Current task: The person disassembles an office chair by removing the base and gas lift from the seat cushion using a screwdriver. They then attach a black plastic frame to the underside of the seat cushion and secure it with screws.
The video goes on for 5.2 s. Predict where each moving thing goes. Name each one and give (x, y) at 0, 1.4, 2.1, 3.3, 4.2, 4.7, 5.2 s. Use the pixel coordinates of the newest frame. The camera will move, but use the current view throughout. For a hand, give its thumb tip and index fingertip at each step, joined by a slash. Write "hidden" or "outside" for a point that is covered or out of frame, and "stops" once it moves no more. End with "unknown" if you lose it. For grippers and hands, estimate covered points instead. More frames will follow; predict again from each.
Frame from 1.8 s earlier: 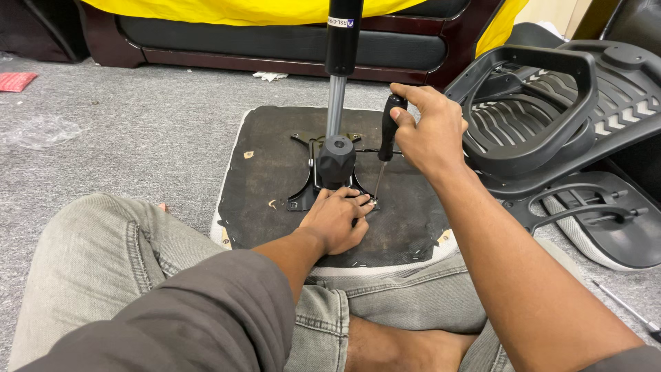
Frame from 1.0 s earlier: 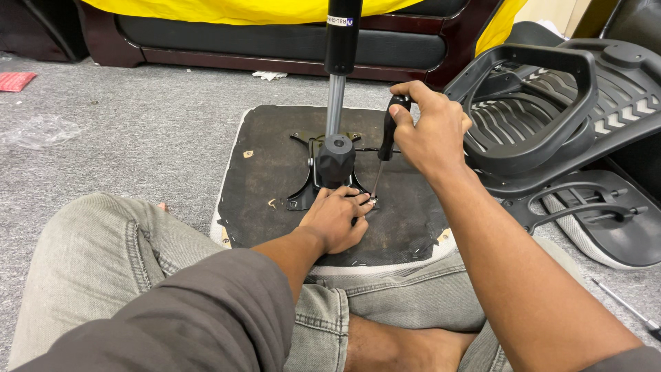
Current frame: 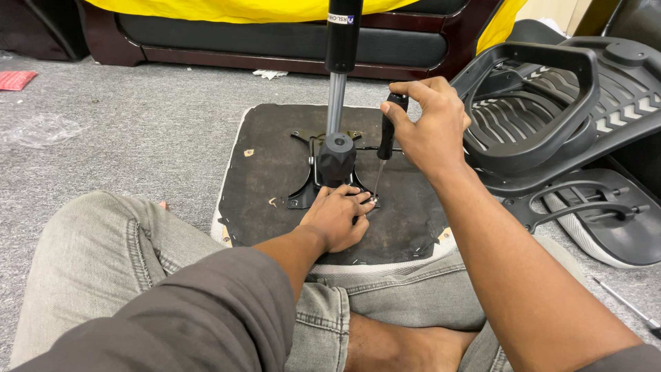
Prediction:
right hand: (385, 110)/(393, 91) (394, 110)/(395, 90) (393, 112)/(403, 92) (395, 112)/(398, 90) (400, 112)/(401, 84) (393, 113)/(400, 91) (393, 111)/(397, 89)

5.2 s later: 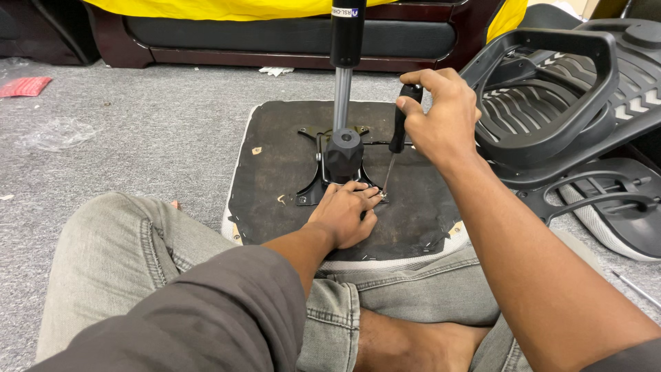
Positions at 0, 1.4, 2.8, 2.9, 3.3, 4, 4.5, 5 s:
black-handled screwdriver: (399, 136) (402, 135) (407, 136) (407, 137) (405, 137) (406, 136) (399, 133) (415, 134)
right hand: (401, 103)/(405, 81) (404, 99)/(411, 80) (415, 94)/(419, 64) (408, 101)/(422, 76) (409, 104)/(421, 78) (410, 100)/(421, 78) (403, 93)/(408, 66) (432, 94)/(436, 75)

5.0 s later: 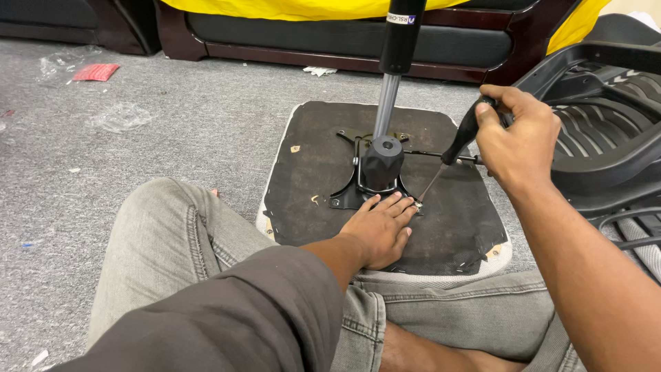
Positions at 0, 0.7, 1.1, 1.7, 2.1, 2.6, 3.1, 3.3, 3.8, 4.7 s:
black-handled screwdriver: (456, 148) (453, 149) (454, 152) (460, 158) (464, 161) (467, 161) (453, 194) stops
small metal screw: (417, 205) (421, 206) (421, 206) (420, 204) (421, 203) (425, 204) (425, 204) (425, 204) (425, 204) (432, 209)
right hand: (480, 107)/(486, 87) (464, 118)/(469, 86) (469, 118)/(472, 88) (464, 123)/(484, 97) (468, 123)/(491, 106) (471, 155)/(508, 150) (461, 214)/(481, 208) (460, 215)/(476, 209) (436, 216)/(432, 198) (433, 215)/(436, 210)

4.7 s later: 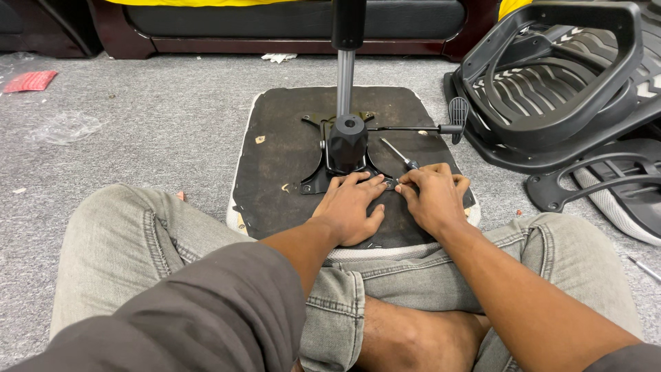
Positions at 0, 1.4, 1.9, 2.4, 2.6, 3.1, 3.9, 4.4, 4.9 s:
black-handled screwdriver: (413, 166) (413, 166) (413, 166) (413, 166) (413, 166) (413, 166) (413, 166) (413, 169) (442, 171)
small metal screw: (396, 184) (543, 164) (597, 231) hidden hidden hidden hidden hidden hidden
left hand: (380, 211)/(383, 185) (479, 184)/(484, 171) (546, 188)/(537, 193) (543, 196)/(534, 203) (544, 197)/(532, 204) (489, 187)/(496, 177) (390, 198)/(397, 184) (375, 201)/(379, 189) (384, 202)/(391, 191)
right hand: (398, 190)/(402, 185) (539, 169)/(545, 160) (584, 237)/(590, 231) (580, 264)/(587, 259) (576, 262)/(587, 257) (586, 218)/(587, 207) (483, 168)/(486, 163) (418, 192)/(433, 177) (454, 189)/(463, 179)

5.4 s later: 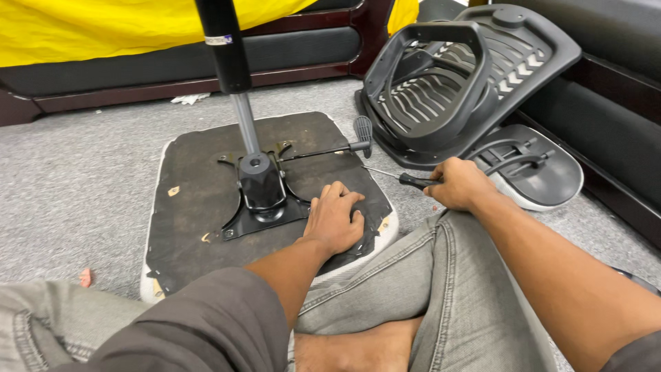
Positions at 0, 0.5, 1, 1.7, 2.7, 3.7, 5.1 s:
black-handled screwdriver: (411, 180) (460, 199) (449, 204) (444, 206) (444, 206) (444, 206) hidden
left hand: (358, 216)/(362, 201) (379, 216)/(381, 205) (381, 219)/(381, 209) (369, 226)/(371, 215) (252, 211)/(226, 199) (292, 209)/(250, 208) (291, 178)/(267, 161)
right hand: (426, 195)/(434, 186) (483, 214)/(483, 207) (476, 220)/(478, 218) (444, 191)/(446, 183) (322, 217)/(327, 191) (306, 224)/(308, 195) (328, 173)/(336, 150)

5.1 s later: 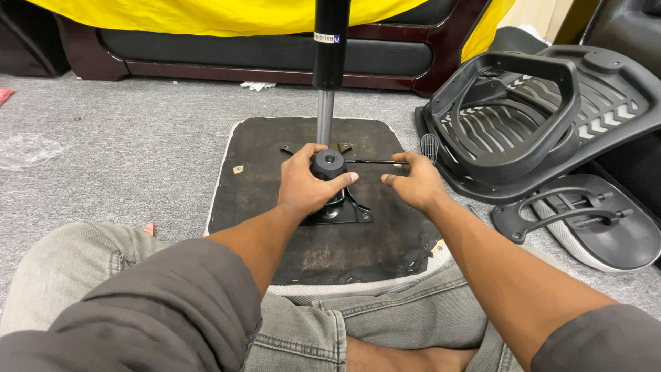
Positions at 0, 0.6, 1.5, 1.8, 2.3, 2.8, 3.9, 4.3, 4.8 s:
chair base with gas lift and mounting plate: (327, 80) (329, 80) (330, 80) (332, 80) (328, 77) (328, 77) (323, 74) (301, 66) (238, 65)
left hand: (354, 177)/(331, 157) (351, 177)/(341, 159) (321, 136)/(300, 130) (340, 119)/(330, 122) (340, 116)/(338, 129) (339, 127)/(339, 138) (336, 133)/(333, 144) (311, 128)/(307, 138) (258, 131)/(256, 141)
right hand: (384, 179)/(395, 158) (407, 175)/(427, 151) (379, 151)/(393, 129) (355, 181)/(352, 141) (344, 149)/(343, 130) (317, 85)/(333, 63) (304, 82)/(325, 56) (282, 75)/(302, 45) (215, 73)/(243, 51)

